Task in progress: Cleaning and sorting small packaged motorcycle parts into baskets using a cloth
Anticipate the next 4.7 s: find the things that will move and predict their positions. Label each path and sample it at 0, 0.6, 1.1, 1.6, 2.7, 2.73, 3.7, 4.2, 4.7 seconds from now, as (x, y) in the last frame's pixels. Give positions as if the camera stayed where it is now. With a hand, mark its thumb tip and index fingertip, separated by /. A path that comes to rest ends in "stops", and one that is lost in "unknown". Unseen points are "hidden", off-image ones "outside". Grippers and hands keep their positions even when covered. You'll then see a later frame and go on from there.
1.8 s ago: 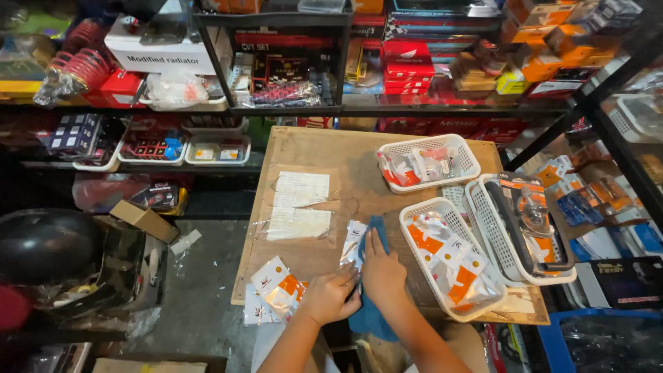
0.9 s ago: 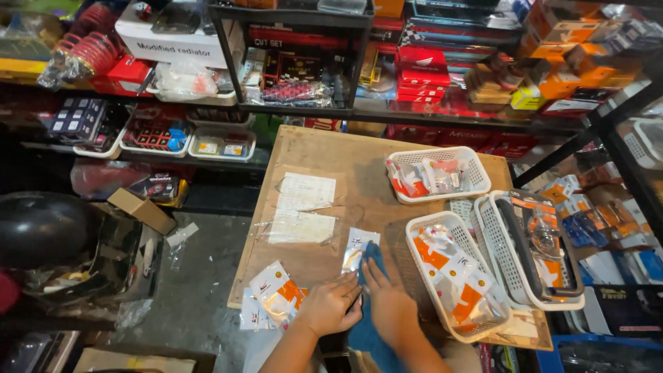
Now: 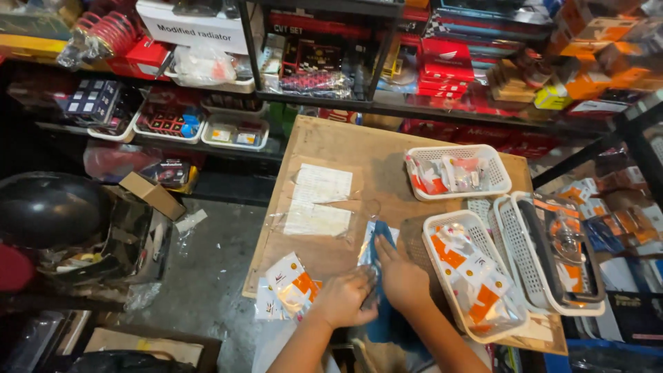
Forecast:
blue cloth: (383, 295) (410, 309) (413, 298) (417, 285) stops
small white and orange packet: (373, 247) (390, 253) (381, 256) (385, 251) (288, 278) (288, 278) hidden hidden hidden
stack of white and orange packets: (288, 288) (288, 288) (288, 288) (288, 288) (279, 291) (279, 290) hidden hidden outside
left hand: (375, 302)/(374, 279) (375, 290)/(379, 278) (377, 294)/(381, 274) (376, 302)/(376, 292) unknown
right hand: (380, 265)/(379, 240) (421, 291)/(431, 258) (406, 258)/(413, 233) (393, 248)/(398, 223) (300, 290)/(290, 264) (296, 291)/(292, 262) unknown

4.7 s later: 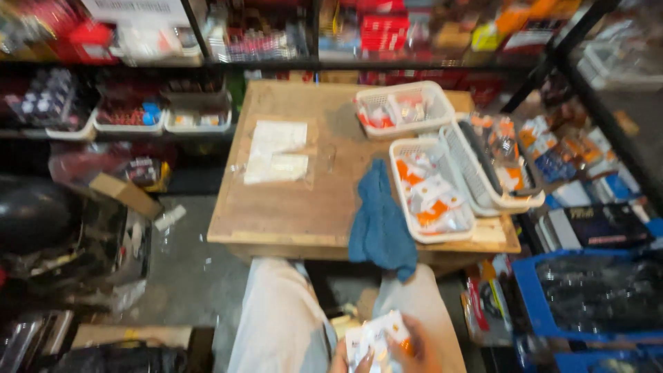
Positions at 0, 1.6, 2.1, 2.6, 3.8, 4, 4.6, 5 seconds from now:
stack of white and orange packets: (379, 345) (367, 319) (344, 315) (325, 312) (349, 310) (362, 308) (338, 269) (371, 190)
white plastic basket of packets: (431, 190) (431, 190) (431, 190) (431, 190) (431, 190) (431, 190) (431, 190) (440, 174)
left hand: (367, 356)/(359, 335) (362, 325)/(357, 304) unknown
right hand: (392, 345)/(400, 319) (380, 334)/(387, 303) (393, 283)/(395, 260) (383, 322)/(385, 303) (360, 311)/(362, 294) (370, 313)/(373, 296) (436, 237)/(445, 213) (457, 228)/(453, 215)

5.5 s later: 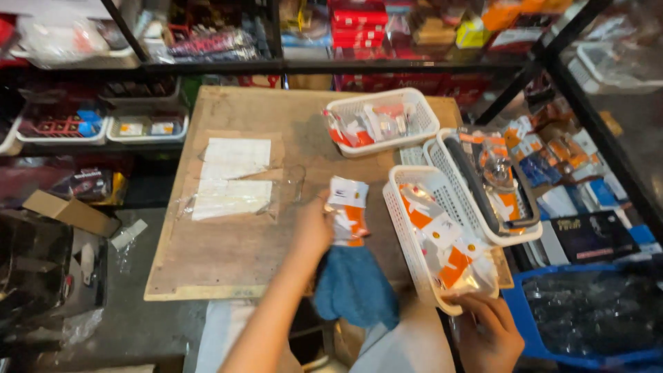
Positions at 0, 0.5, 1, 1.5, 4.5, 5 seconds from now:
blue cloth: (352, 278) (352, 278) (352, 278) (335, 282) (298, 294) (298, 294)
stack of white and orange packets: (347, 211) (354, 186) (356, 197) stops
white plastic basket of packets: (442, 238) (435, 238) (428, 234) (429, 241) stops
left hand: (326, 219)/(329, 193) (359, 198)/(355, 186) (364, 222)/(334, 186) (329, 291)/(323, 259) unknown
right hand: (460, 311)/(456, 298) (450, 311)/(449, 302) (437, 310)/(431, 292) (434, 245)/(440, 225) unknown

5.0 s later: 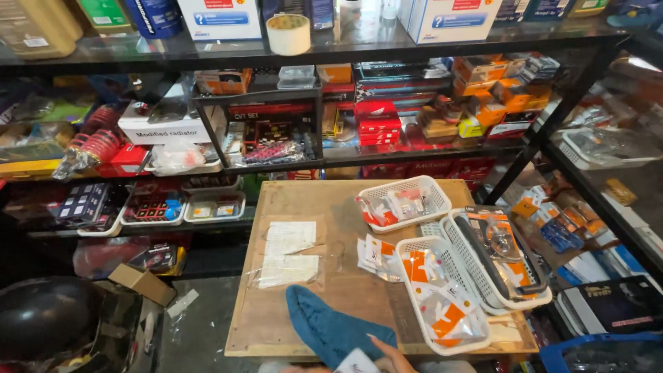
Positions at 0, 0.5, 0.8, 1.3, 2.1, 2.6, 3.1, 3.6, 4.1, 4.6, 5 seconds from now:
blue cloth: (334, 329) (340, 331) (351, 330) (374, 339) (338, 329) (339, 336) (338, 332) (337, 352) (333, 349) (326, 359) (325, 345)
small white and orange packet: (357, 365) (295, 360) (297, 351) (326, 322) (324, 322) (319, 317) (321, 323) (321, 326) (321, 323) stops
right hand: outside/(374, 341) (326, 372)/(328, 326) (349, 356)/(343, 321) (378, 365)/(369, 331) (340, 345)/(331, 319) (337, 355)/(332, 336) (338, 348)/(336, 333) (344, 356)/(338, 334) (348, 353)/(340, 335) (344, 367)/(331, 344) (336, 346)/(330, 328)

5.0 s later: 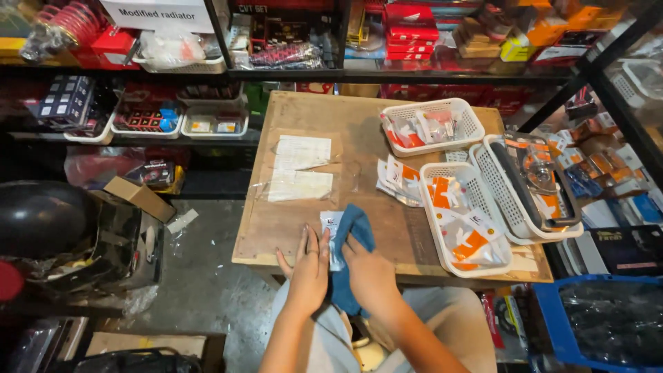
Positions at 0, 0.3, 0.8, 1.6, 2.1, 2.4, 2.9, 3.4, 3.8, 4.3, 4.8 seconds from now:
blue cloth: (350, 257) (352, 261) (349, 263) (339, 257) (336, 250) (339, 254) (346, 262) (336, 253) (349, 247) (357, 243) (399, 266)
small white and orange packet: (331, 238) (333, 238) (331, 238) (339, 232) (339, 227) (339, 228) (333, 232) (325, 227) (327, 232) (329, 236) (320, 233)
left hand: (326, 252)/(316, 228) (325, 252)/(314, 228) (326, 254)/(323, 230) (327, 256)/(304, 229) (328, 277)/(316, 249) (328, 288)/(319, 262) (328, 288)/(306, 260) (331, 295)/(308, 261) (334, 292)/(317, 260) (340, 289)/(331, 259) (330, 265)/(317, 236)
right hand: (350, 263)/(344, 245) (358, 280)/(344, 255) (360, 277)/(342, 257) (338, 276)/(326, 259) (339, 277)/(327, 257) (346, 273)/(324, 248) (346, 288)/(334, 266) (335, 281)/(327, 266) (349, 271)/(340, 246) (357, 262)/(350, 242) (406, 296)/(392, 267)

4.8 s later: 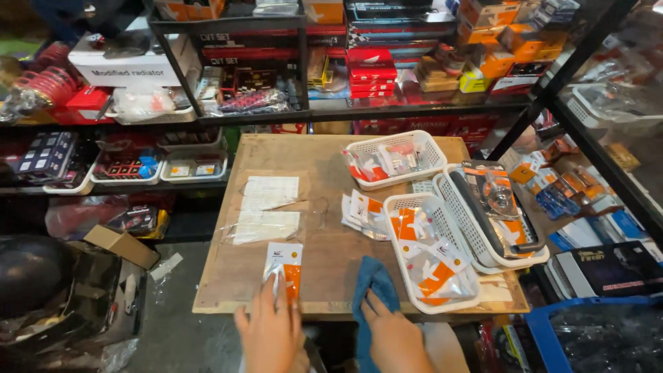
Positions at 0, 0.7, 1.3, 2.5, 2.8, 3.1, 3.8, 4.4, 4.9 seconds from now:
blue cloth: (371, 300) (372, 282) (346, 279) (350, 290) (350, 290) (348, 292) (342, 273) (352, 288) (338, 270)
small white and orange packet: (283, 273) (307, 287) (299, 286) (302, 282) (303, 282) (305, 283) (299, 283) (306, 281) (294, 284)
left hand: (295, 306)/(279, 276) (315, 307)/(310, 275) (314, 305)/(304, 269) (314, 298)/(306, 272) (315, 300)/(307, 271) (315, 300)/(306, 271) (311, 301)/(305, 269) (314, 301)/(305, 270) (315, 303)/(312, 276)
right hand: (378, 334)/(364, 302) (359, 297)/(365, 271) (333, 299)/(332, 270) (347, 304)/(340, 275) (351, 303)/(342, 273) (348, 292)/(347, 276) (335, 282)/(329, 258) (354, 299)/(349, 275) (321, 287)/(323, 260)

